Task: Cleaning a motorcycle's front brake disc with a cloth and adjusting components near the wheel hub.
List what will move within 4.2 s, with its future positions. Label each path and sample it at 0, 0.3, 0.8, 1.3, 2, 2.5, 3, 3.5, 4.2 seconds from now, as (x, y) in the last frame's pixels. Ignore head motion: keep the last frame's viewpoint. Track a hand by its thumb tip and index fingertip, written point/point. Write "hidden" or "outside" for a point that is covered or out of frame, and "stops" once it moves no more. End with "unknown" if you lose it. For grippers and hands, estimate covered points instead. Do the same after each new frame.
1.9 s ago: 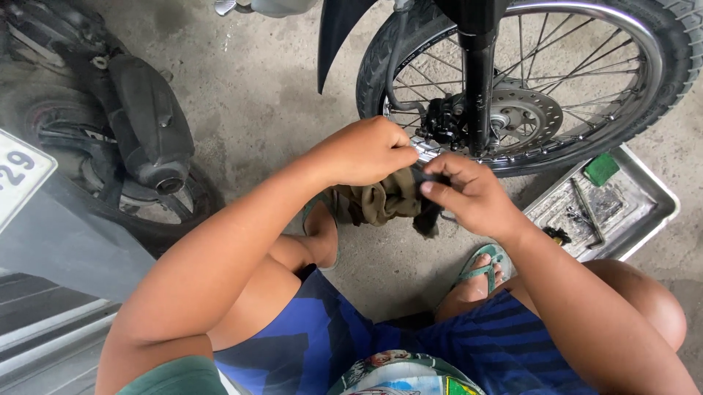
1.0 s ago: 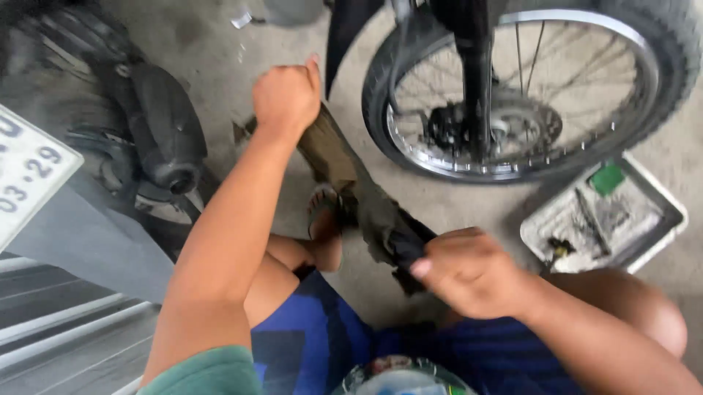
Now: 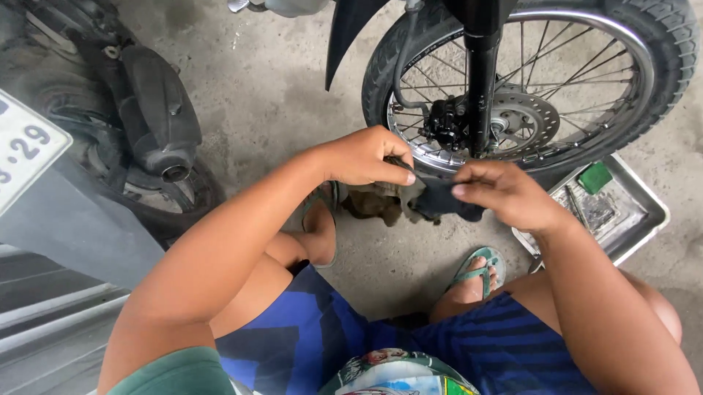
olive-green rag: (379, 201) (374, 204) (392, 202) (340, 202) (358, 174) (361, 193) (368, 197) (361, 199) (367, 192)
black cloth piece: (445, 201) (418, 210) (426, 211) (390, 231) (410, 224) (398, 197) (408, 208) hidden hidden
left hand: (412, 175)/(415, 177) (412, 187)/(415, 195) (443, 124)/(408, 171) (305, 113)/(296, 134) (391, 109)/(333, 130) (381, 139)/(384, 163) (394, 154)/(365, 168) (397, 131)/(361, 161) (352, 77)/(315, 116)
right hand: (456, 193)/(451, 194) (411, 205)/(438, 214) (409, 189)/(437, 213) (320, 323)/(335, 327) (381, 202)/(403, 183) (391, 171)/(389, 188) (388, 184)/(410, 202) (369, 182)/(391, 201) (409, 206)/(426, 161)

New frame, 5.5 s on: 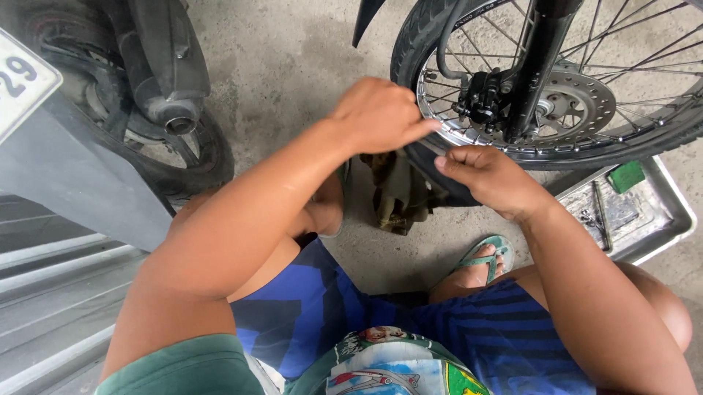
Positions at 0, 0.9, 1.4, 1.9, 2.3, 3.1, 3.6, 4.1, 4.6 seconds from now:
olive-green rag: (398, 189) (385, 168) (384, 169) (376, 124) (394, 202) (373, 199) (396, 169) (401, 246) (380, 148)
black cloth piece: (439, 176) (452, 197) (447, 172) (469, 158) (446, 172) (429, 200) (449, 203) (461, 248) (443, 203)
left hand: (435, 126)/(398, 134) (386, 82)/(340, 91) (390, 103)/(351, 117) (426, 154)/(411, 160) (433, 140)/(419, 166) (433, 146)/(438, 166) (449, 241)/(443, 251) (407, 206)/(369, 222) (442, 174)/(407, 195)
right hand: (437, 157)/(445, 181) (439, 206)/(441, 205) (447, 186)/(437, 193) (469, 172)/(461, 170) (439, 189)/(475, 134) (440, 192)/(471, 218) (458, 249)/(484, 263) (487, 261)/(508, 275) (438, 232)/(450, 241)

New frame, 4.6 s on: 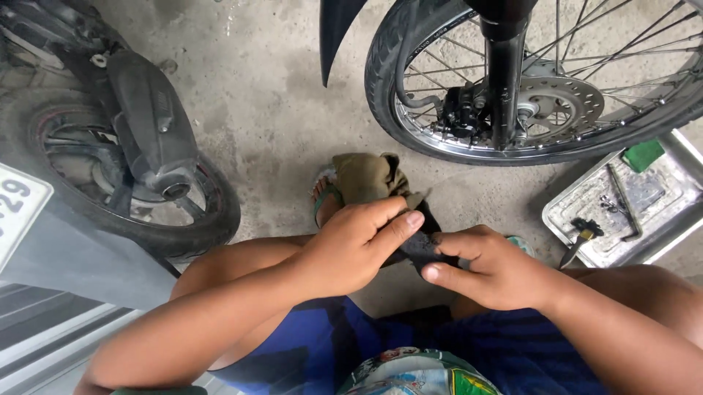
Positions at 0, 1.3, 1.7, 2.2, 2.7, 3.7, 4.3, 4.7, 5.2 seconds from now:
olive-green rag: (368, 181) (218, 112) (262, 152) (301, 161) stops
black cloth piece: (426, 244) (569, 164) (531, 153) (488, 153) (526, 102) (475, 82) (476, 93) (477, 88) (484, 98)
left hand: (418, 218)/(387, 244) outside (190, 54)/(175, 78) (458, 154)/(419, 179) (471, 59)/(439, 104) (402, 98)/(397, 77) (434, 119)/(437, 122) (435, 115)/(436, 121) (443, 120)/(443, 128)
right hand: (427, 272)/(444, 277) (583, 128)/(606, 156) (570, 107)/(575, 123) (632, 77)/(628, 101) outside (498, 68)/(529, 28) (525, 9)/outside (509, 17)/outside (455, 22)/(489, 3)

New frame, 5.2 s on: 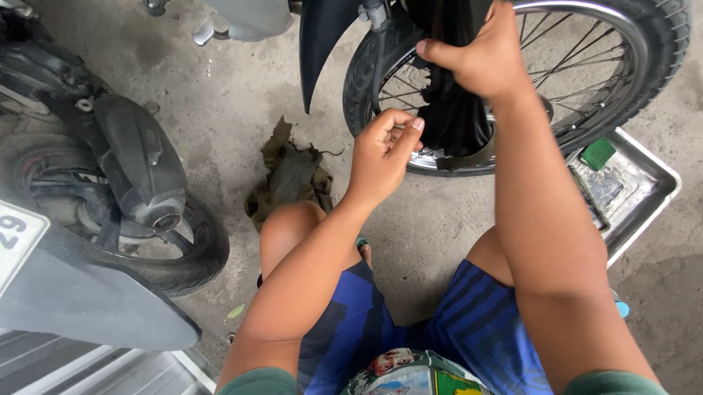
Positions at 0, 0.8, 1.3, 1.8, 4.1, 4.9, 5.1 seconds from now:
black cloth piece: (453, 104) (449, 69) (459, 92) (470, 102) (465, 103) (452, 48) (458, 47)
left hand: (419, 124)/(419, 132) (438, 111)/(443, 81) (442, 89)/(438, 82) (454, 93)/(448, 102) (455, 43)/(453, 27) (434, 25)/(434, 35) (455, 56)/(425, 32)
right hand: (420, 42)/(446, 24) (461, 77)/(455, 46) (482, 126)/(464, 82) (473, 117)/(492, 94) (470, 37)/(472, 48) (472, 78)/(472, 31) (489, 68)/(472, 40)

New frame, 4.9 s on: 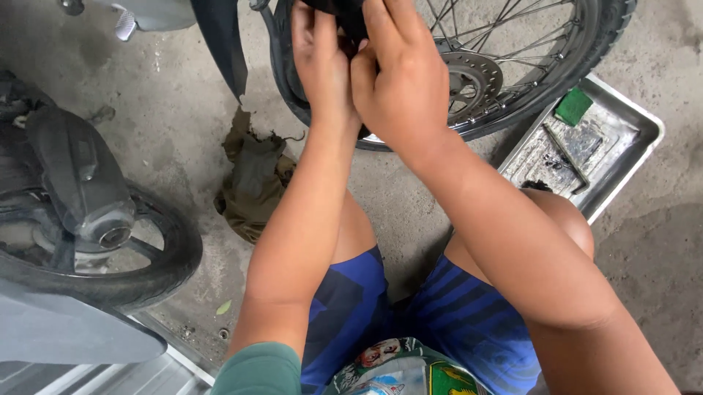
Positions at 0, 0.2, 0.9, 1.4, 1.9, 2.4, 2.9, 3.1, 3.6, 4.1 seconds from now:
black cloth piece: (349, 22) (356, 19) (378, 65) (378, 64) (372, 53) (386, 33) (382, 49) (384, 57) (381, 65) (372, 99)
left hand: outside/(331, 8) (355, 30)/(325, 5) outside (349, 8)/outside (335, 33)/(330, 11) (388, 24)/(369, 19) outside outside (411, 60)/(369, 58) (387, 142)/(390, 114)
right hand: (376, 54)/outside (390, 40)/(362, 11) (451, 46)/(424, 19) (451, 42)/(425, 23) (451, 31)/(430, 24) (427, 38)/(418, 44) (441, 50)/(431, 52) (436, 49)/(425, 52) (427, 39)/(423, 46) (397, 147)/(416, 139)

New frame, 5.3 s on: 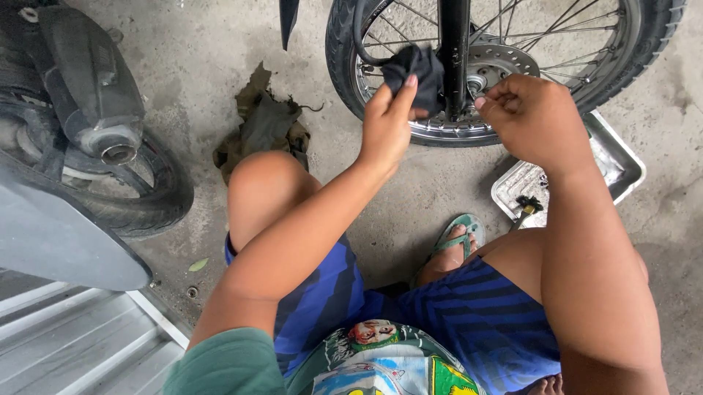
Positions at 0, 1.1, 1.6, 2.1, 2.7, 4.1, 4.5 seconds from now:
black cloth piece: (415, 75) (428, 63) (424, 60) (475, 172) (493, 67) (490, 107) (485, 81)
left hand: (413, 81)/(402, 108) (438, 89)/(426, 57) (440, 87)/(432, 53) (474, 169)/(469, 161) (460, 145)/(460, 142) (448, 128)/(444, 93) (477, 90)/(464, 60)
right hand: (480, 103)/(490, 109) (539, 73)/(547, 72) (537, 69)/(548, 68) (494, 168)/(481, 141) (506, 61)/(519, 61) (485, 128)/(480, 134) (473, 73)/(469, 84)

